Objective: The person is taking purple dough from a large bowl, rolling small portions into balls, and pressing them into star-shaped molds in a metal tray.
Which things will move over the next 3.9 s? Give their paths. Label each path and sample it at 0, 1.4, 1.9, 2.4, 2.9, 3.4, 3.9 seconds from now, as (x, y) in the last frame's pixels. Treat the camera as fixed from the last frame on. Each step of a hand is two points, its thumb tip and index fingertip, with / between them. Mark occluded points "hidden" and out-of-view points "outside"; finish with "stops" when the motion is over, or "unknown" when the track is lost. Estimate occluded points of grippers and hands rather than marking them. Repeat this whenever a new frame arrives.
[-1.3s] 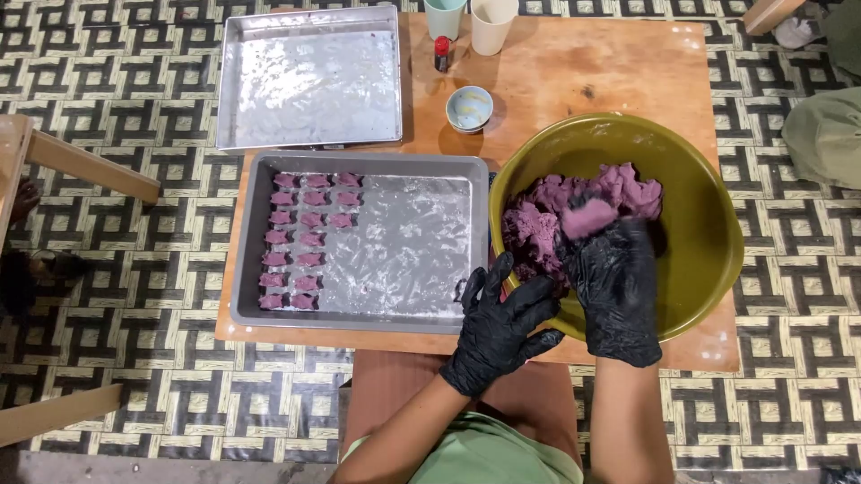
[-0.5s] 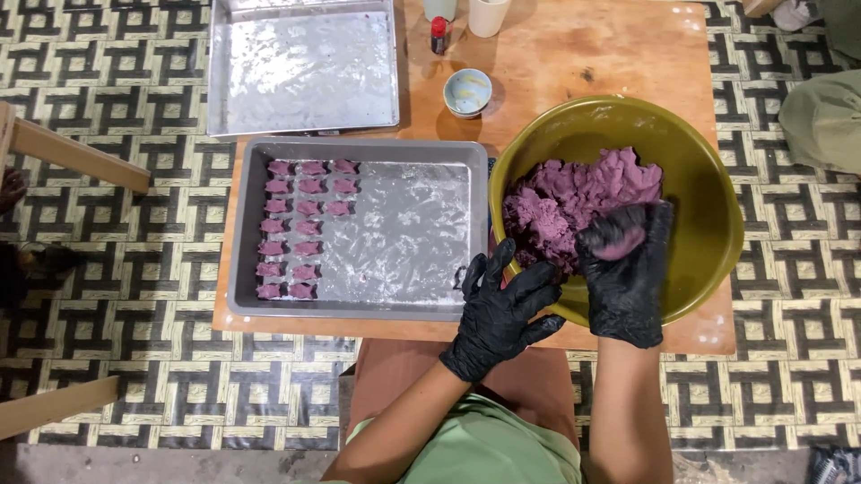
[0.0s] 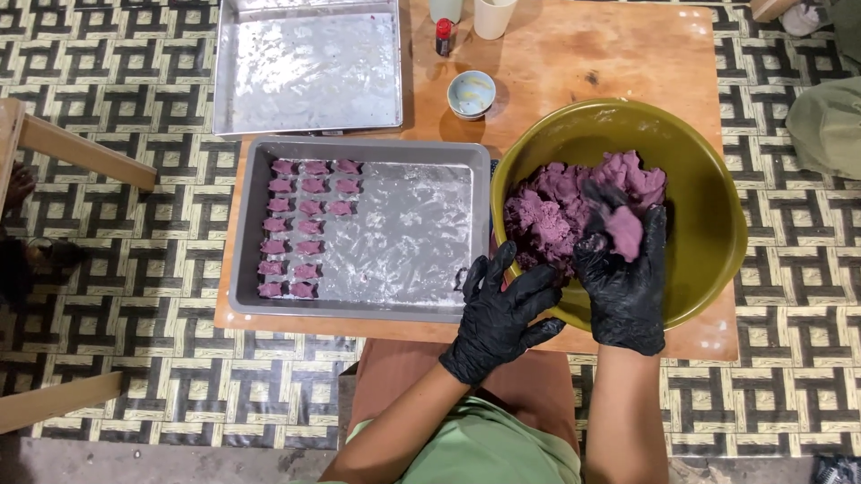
hand-sized lump of purple dough: (624, 233) (599, 201) (623, 234) (593, 199) (628, 247) (607, 200) (636, 249)
right hand: (654, 212)/(612, 181) (642, 204)/(617, 182) (647, 211)/(631, 198) (621, 211)/(600, 193) (672, 212)/(649, 246) (636, 206)/(616, 187) (676, 210)/(652, 241)

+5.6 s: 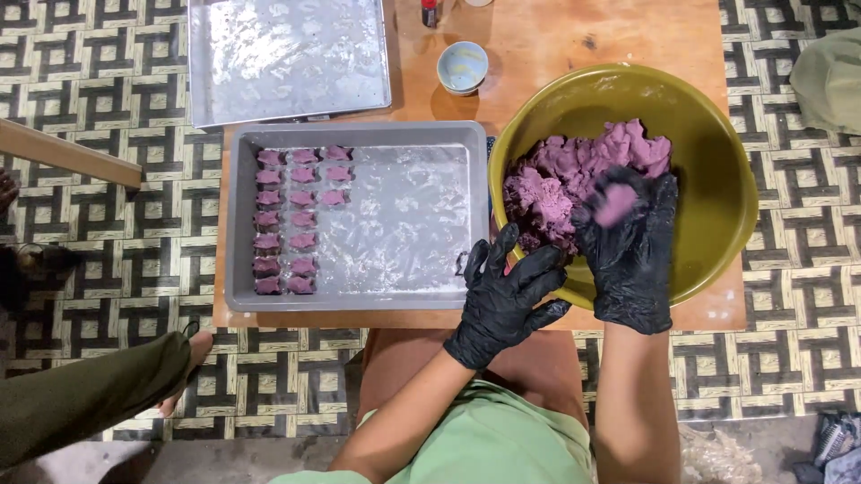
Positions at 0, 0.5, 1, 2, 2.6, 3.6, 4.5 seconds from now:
hand-sized lump of purple dough: (615, 204) (636, 210) (622, 176) (640, 198) (598, 187) (628, 209) (636, 193)
right hand: (652, 173)/(630, 190) (693, 185)/(657, 181) (655, 177)/(638, 162) (681, 186)/(640, 160) (641, 179)/(616, 159) (660, 182)/(640, 177) (663, 182)/(619, 166)

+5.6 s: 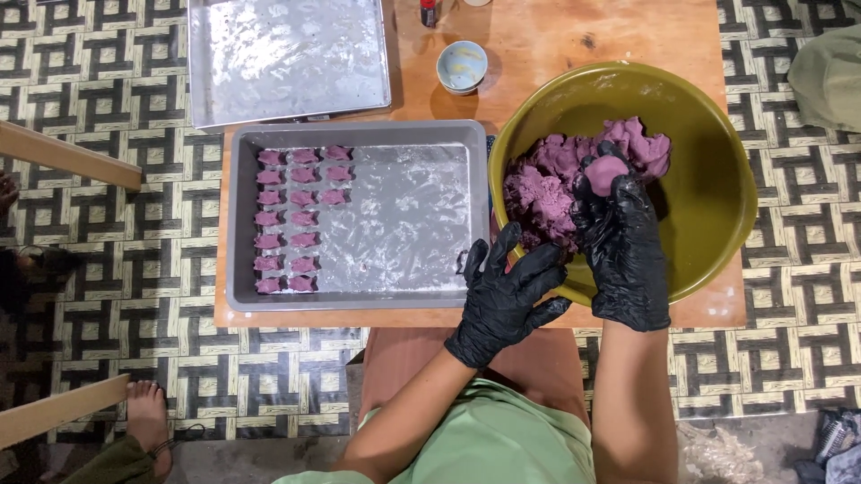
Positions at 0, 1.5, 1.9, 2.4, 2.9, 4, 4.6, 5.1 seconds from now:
hand-sized lump of purple dough: (605, 175) (614, 191) (628, 188) (629, 178) (649, 184) (645, 178) (655, 173) (628, 197)
left hand: (563, 309)/(565, 261) (563, 305)/(565, 269) (564, 303)/(564, 269) (565, 299)/(563, 270) (564, 300)/(560, 271) (566, 303)/(564, 271) (533, 295)/(536, 264) (466, 255)/(458, 230)
right hand: (629, 181)/(614, 167) (634, 183)/(624, 171) (631, 179)/(640, 172) (624, 177)/(639, 163) (648, 174)/(656, 163) (672, 178)/(661, 157) (662, 184)/(672, 161) (682, 209)/(649, 168)

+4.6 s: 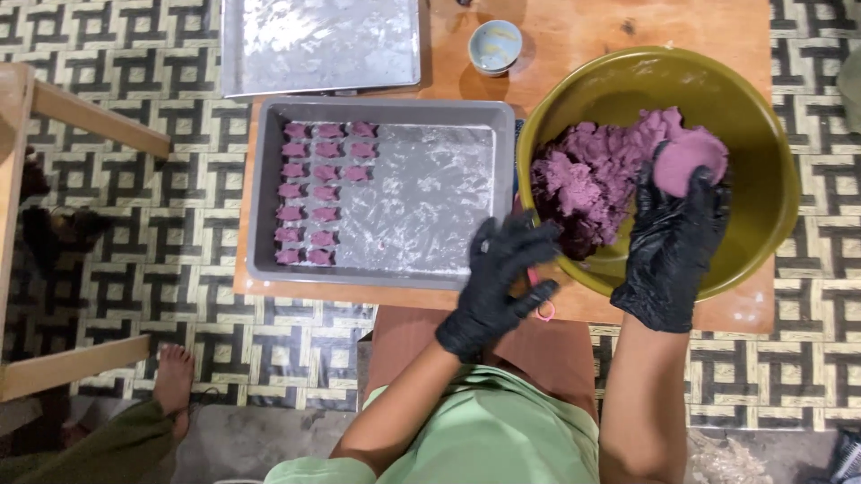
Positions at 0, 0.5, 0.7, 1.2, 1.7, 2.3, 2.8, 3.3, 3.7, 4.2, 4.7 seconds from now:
hand-sized lump of purple dough: (689, 161) (658, 185) (658, 185) (624, 184) (611, 184) (612, 184) (611, 186) (598, 189) (606, 189) stops
small metal cookie cutter: hidden hidden hidden (531, 208) (613, 188) (614, 186) (609, 192) (595, 193) (606, 186) stops
left hand: (551, 279)/(556, 248) (483, 238)/(477, 212) (476, 241)/(471, 213) (541, 218)/(522, 182) (625, 203)/(601, 157) (630, 204)/(599, 168) (621, 207)/(611, 160) (603, 212)/(597, 158) (618, 199)/(605, 170) (615, 203)/(610, 170) (614, 205)/(613, 165)
right hand: (697, 172)/(709, 150) (716, 198)/(683, 156) (716, 199)/(683, 160) (689, 190)/(660, 166) (689, 184)/(653, 155) (688, 181)/(647, 152) (693, 182)/(647, 153) (689, 173)/(641, 145) (685, 186)/(636, 156) (685, 191)/(632, 159) (684, 189)/(626, 157)

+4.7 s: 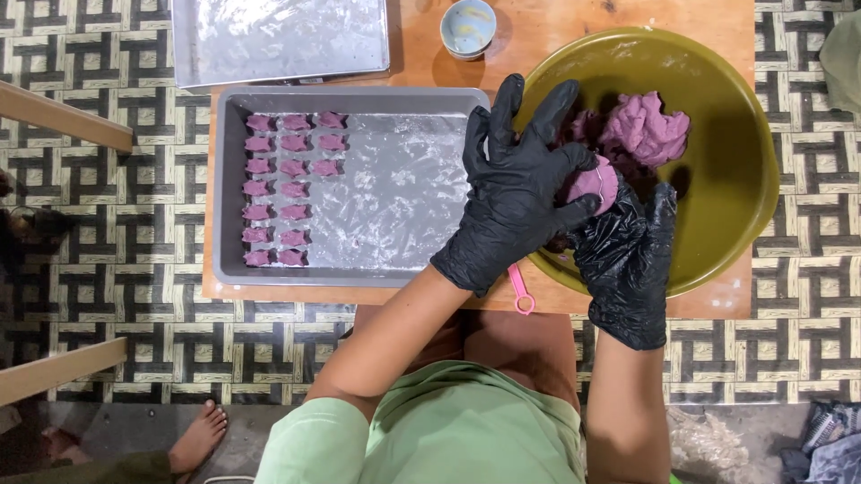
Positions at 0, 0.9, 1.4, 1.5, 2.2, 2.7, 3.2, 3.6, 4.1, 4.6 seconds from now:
hand-sized lump of purple dough: (592, 186) (586, 170) (585, 167) (585, 167) (586, 164) (581, 159) (584, 162) (581, 156) (784, 111) (650, 120)
small metal cookie cutter: (588, 183) (573, 172) (575, 170) (576, 171) (578, 163) (575, 157) (581, 159) (571, 153) (418, 196) (412, 210)
left hand: (594, 203)/(592, 161) (593, 188)/(571, 150) (587, 182)/(585, 128) (586, 181)/(587, 128) (602, 177)/(580, 97) (606, 196)/(586, 106) (608, 208)/(590, 121) (596, 187)/(578, 124) (421, 210)/(420, 187) (430, 229)/(420, 200)
right hand: (665, 186)/(606, 152) (617, 181)/(609, 151) (607, 157)/(595, 146) (615, 159)/(601, 145) (613, 164)/(596, 144) (598, 171)/(599, 144) (582, 187)/(589, 146) (588, 179)/(601, 141) (763, 137)/(773, 100) (698, 131)/(741, 83)

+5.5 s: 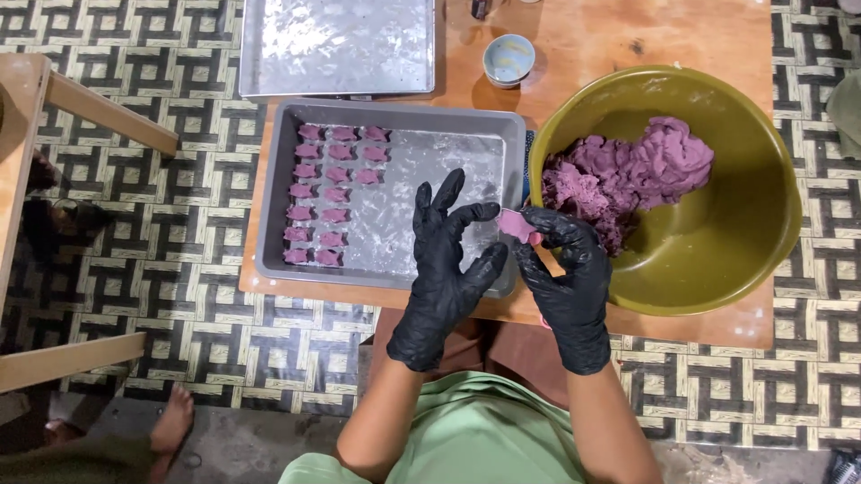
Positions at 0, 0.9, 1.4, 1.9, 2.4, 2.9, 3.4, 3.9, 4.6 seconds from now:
small metal cookie cutter: (515, 226) (379, 210) (348, 192) (348, 193) (352, 194) (354, 196) (356, 197) (357, 197) (344, 196)
star-shaped purple dough cutout: (515, 226) (379, 210) (348, 192) (348, 193) (351, 194) stops
left hand: (509, 247)/(495, 205) (372, 221)/(367, 200) (357, 200)/(345, 174) (356, 198)/(344, 174) (356, 198)/(343, 174) (356, 198)/(341, 174) (355, 195)/(340, 173) (353, 197)/(337, 175) (348, 199)/(330, 178)
right hand: (515, 237)/(529, 213) (381, 223)/(381, 202) (359, 201)/(353, 187) (363, 200)/(361, 195) (368, 205)/(371, 191) (367, 207)/(364, 194) (376, 213)/(366, 199) (374, 214)/(369, 199) (365, 195)/(369, 165)

